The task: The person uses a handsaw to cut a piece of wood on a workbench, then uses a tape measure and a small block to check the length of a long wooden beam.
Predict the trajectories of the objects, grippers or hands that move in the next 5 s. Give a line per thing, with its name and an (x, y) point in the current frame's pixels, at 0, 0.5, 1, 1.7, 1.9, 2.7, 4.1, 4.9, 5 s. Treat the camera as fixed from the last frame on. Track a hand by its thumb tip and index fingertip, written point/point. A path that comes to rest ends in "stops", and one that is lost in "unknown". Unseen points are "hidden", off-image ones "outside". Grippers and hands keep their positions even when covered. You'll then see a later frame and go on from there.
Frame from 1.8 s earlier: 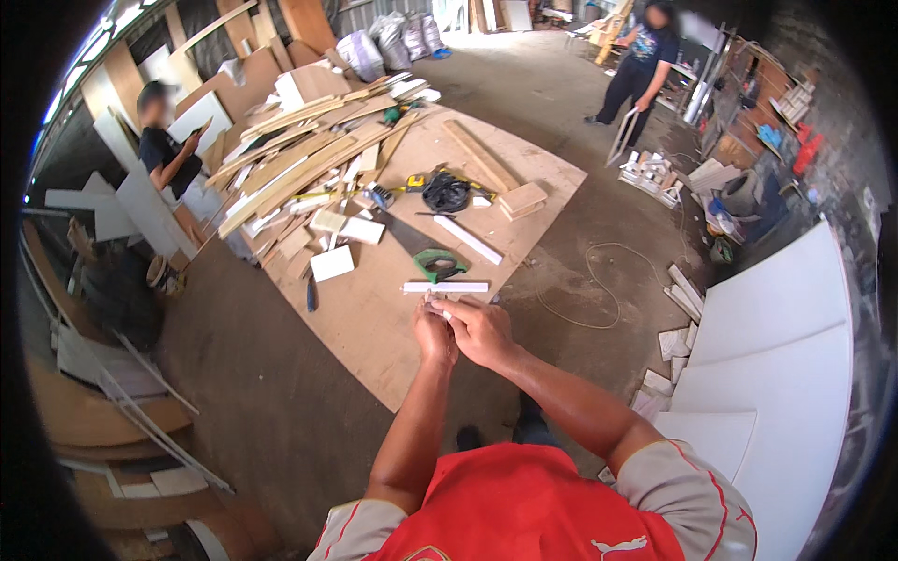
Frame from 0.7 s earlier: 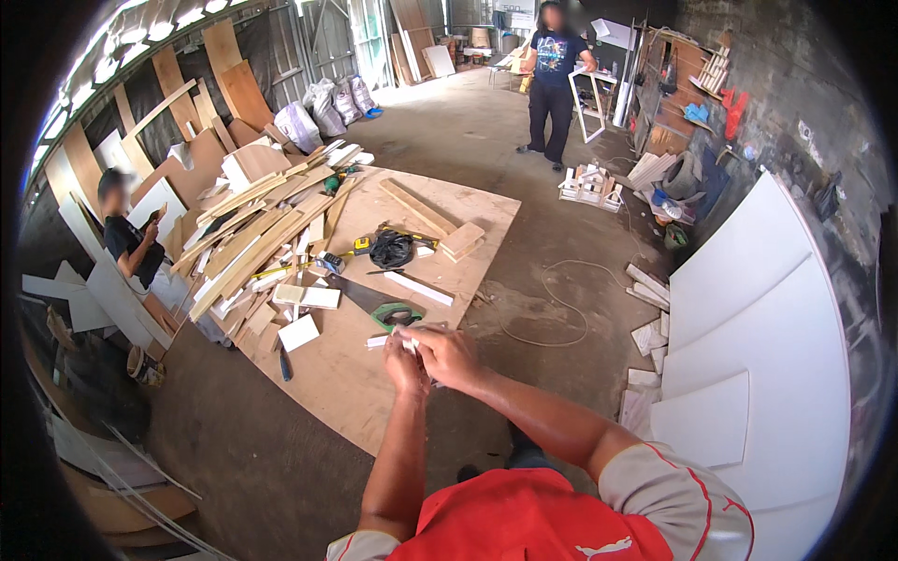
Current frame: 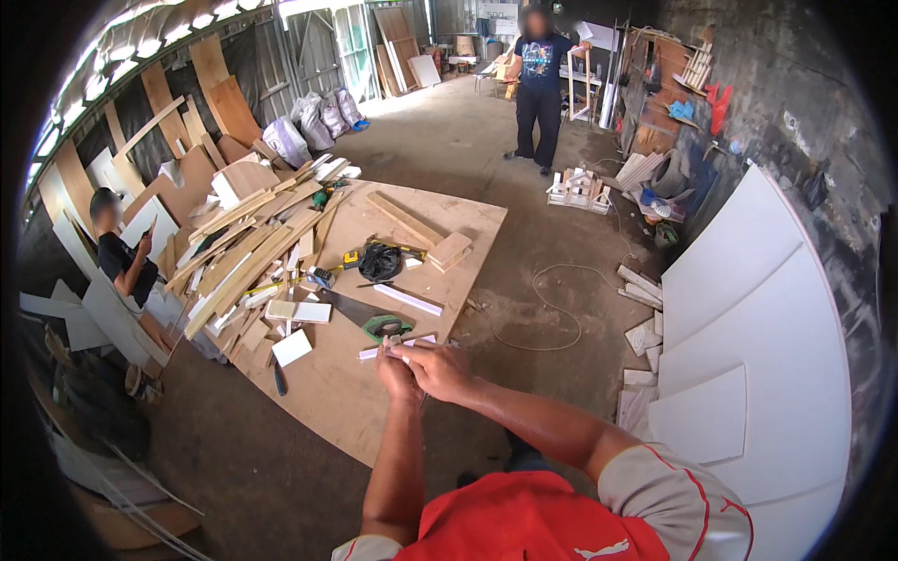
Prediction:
right hand: (415, 354)/(402, 343) (412, 352)/(399, 341) (409, 358)/(395, 347) (411, 357)/(397, 347) (408, 364)/(395, 355) (406, 357)/(391, 346) (401, 352)/(389, 340) (395, 359)/(383, 349) (397, 349)/(385, 337)

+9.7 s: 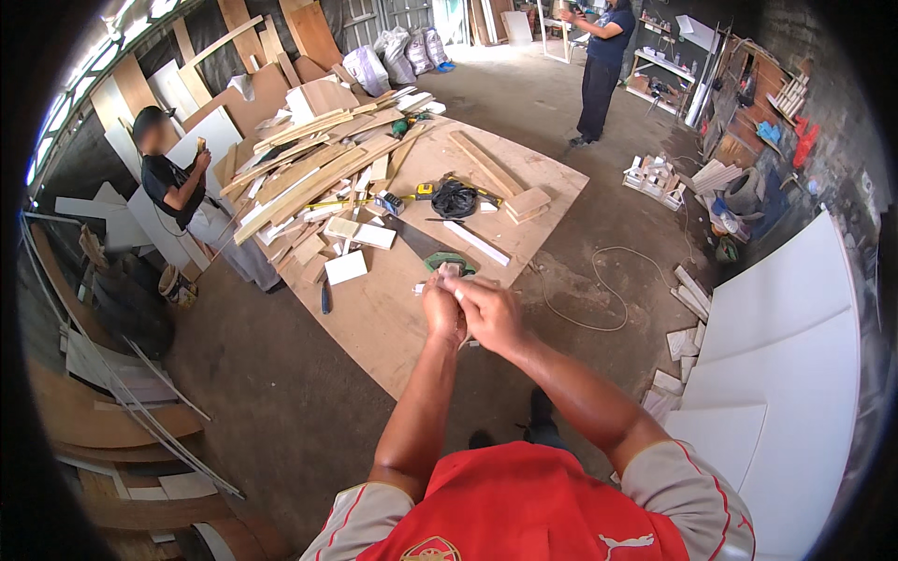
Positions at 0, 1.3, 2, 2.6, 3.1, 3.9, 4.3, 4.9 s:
small white wood block: (442, 280) (503, 371) (445, 510) (421, 550) outside (443, 537) (473, 516) (475, 510)
small white wood block: (450, 282) (518, 373) (460, 502) (447, 552) outside (455, 533) (483, 514) (498, 511)
folded brown sandpaper: (449, 271) (548, 338) (480, 525) outside outside outside (497, 532) (520, 506)
left hand: (444, 269)/(455, 268) (501, 373)/(511, 362) (437, 510)/(454, 500) (419, 551)/(432, 543) outside (443, 530)/(459, 537) (463, 511)/(474, 514) (476, 507)/(492, 503)
right hand: (471, 289)/(456, 274) (551, 347)/(538, 319) (488, 509)/(467, 506) (456, 560)/outside outside (491, 555)/(471, 560) (504, 524)/(485, 528) (511, 507)/(487, 494)

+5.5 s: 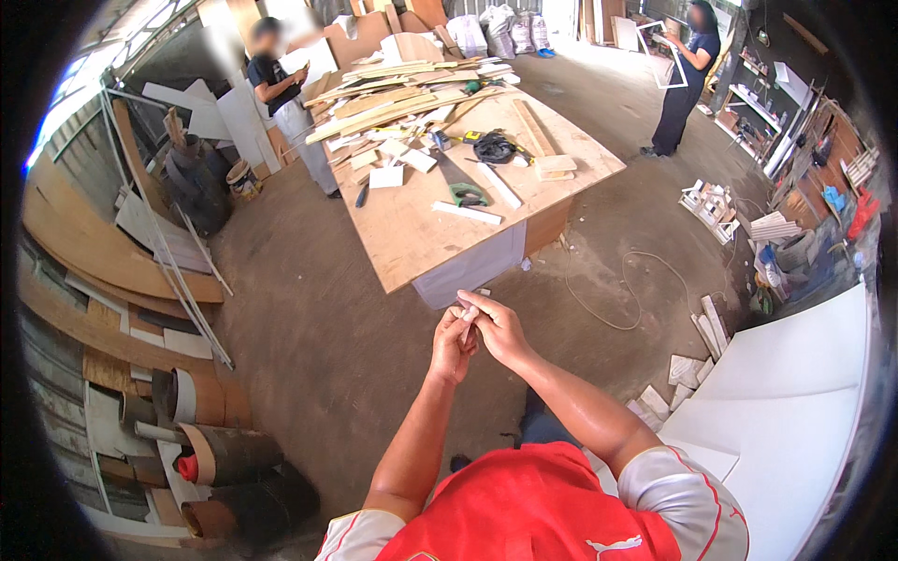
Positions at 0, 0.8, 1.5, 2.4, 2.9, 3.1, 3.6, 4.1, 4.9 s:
small white wood block: (463, 316) (520, 221) (505, 183) (533, 164) (531, 162) (531, 164) (532, 163) (532, 159) hidden
small white wood block: (470, 317) (527, 225) (511, 182) (547, 164) (549, 160) (549, 161) (546, 158) (549, 158) (551, 164)
folded brown sandpaper: (464, 303) (535, 216) (517, 182) (527, 167) stops
left hand: (464, 307)/(467, 319) (518, 219)/(528, 224) (505, 179)/(514, 184) (541, 161)/(531, 163) (538, 160)/(528, 162) (539, 160)/(529, 163) (539, 160)/(529, 160) (541, 158)/(530, 156) (548, 166)/(527, 165)
right hand: (473, 310)/(462, 295) (540, 220)/(535, 212) (511, 179)/(514, 179) (549, 163)/(546, 163) (549, 160)/(551, 165) (548, 160)/(549, 164) (544, 155)/(547, 161) (548, 153)/(549, 158) (553, 159)/(554, 166)

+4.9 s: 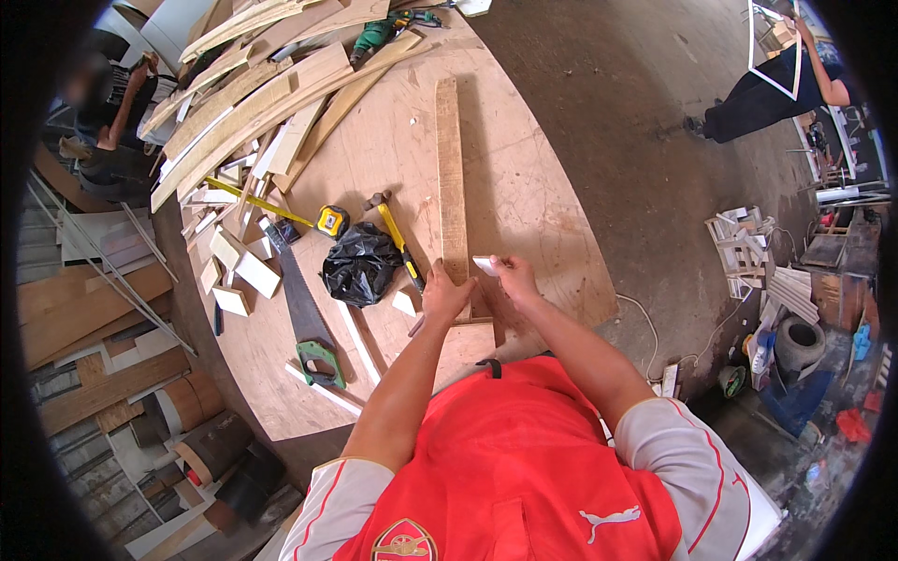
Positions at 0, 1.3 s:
long wooden beam: (452, 189) (276, 212)
small white wood block: (485, 264) (399, 318)
left hand: (473, 281)/(438, 263) (379, 341)/(338, 311)
right hand: (492, 257)/(493, 264) (405, 327)/(405, 319)

